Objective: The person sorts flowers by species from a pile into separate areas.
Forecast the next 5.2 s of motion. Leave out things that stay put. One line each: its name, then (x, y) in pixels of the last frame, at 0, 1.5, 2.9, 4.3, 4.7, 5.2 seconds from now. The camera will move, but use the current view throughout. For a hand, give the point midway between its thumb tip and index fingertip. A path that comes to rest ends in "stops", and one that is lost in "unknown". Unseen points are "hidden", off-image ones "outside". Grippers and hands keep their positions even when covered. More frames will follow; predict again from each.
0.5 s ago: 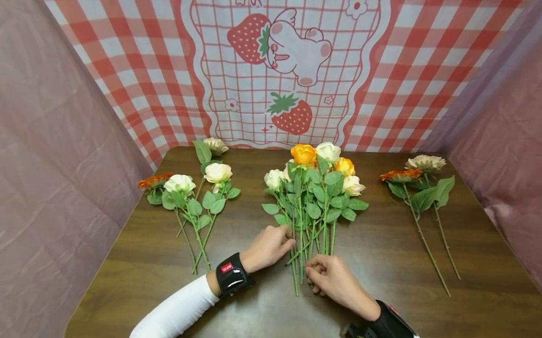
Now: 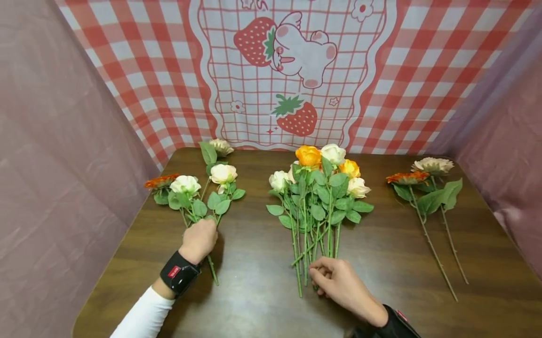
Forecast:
pale peach rose: (218, 201) hidden (329, 190) stops
white rose: (193, 208) (193, 208) (193, 208) (202, 207) (205, 195) (244, 183)
right hand: (312, 270) (294, 264) (325, 261) (321, 266) (319, 267) (309, 269)

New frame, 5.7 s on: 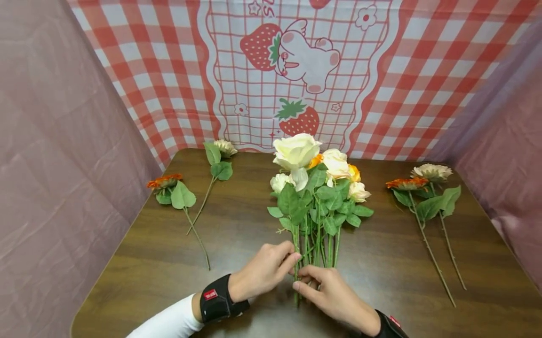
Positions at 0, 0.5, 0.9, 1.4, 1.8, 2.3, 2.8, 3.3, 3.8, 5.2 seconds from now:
white rose: (296, 199) (285, 194) (279, 194) (282, 199) stops
orange sunflower: (177, 198) (177, 198) (177, 198) (177, 198) (177, 198) (177, 198) (178, 198) (182, 198) (183, 182) (300, 190)
left hand: (300, 259) (295, 247) (285, 239) (286, 241) (280, 238) (214, 236) (198, 223) (194, 228) (198, 215) (300, 253)

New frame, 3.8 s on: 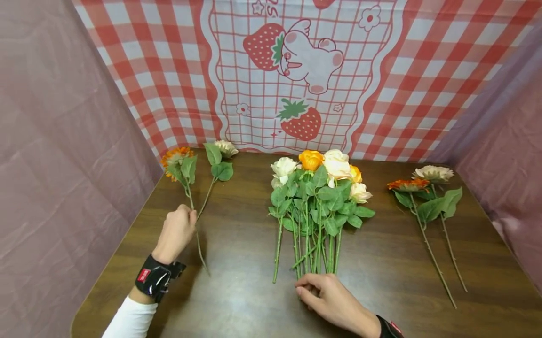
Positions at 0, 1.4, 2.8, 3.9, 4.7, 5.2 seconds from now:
orange sunflower: (185, 181) (303, 190) (449, 190) (429, 194) stops
cream sunflower: (216, 174) (216, 174) (216, 174) (218, 174) (215, 173) (225, 163)
left hand: (199, 214) (302, 254) (257, 242) (208, 211) (205, 223) (217, 224)
right hand: (299, 288) (297, 290) (458, 253) (455, 251) (402, 248) (369, 255)

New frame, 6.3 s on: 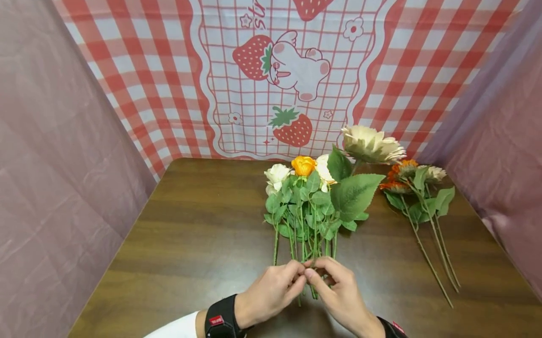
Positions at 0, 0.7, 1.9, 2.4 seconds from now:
cream sunflower: (351, 183) (453, 164) (437, 197) (438, 199)
left hand: (310, 276) (283, 269) (266, 267) (266, 266)
right hand: (311, 269) (434, 236) (463, 258) (466, 261)

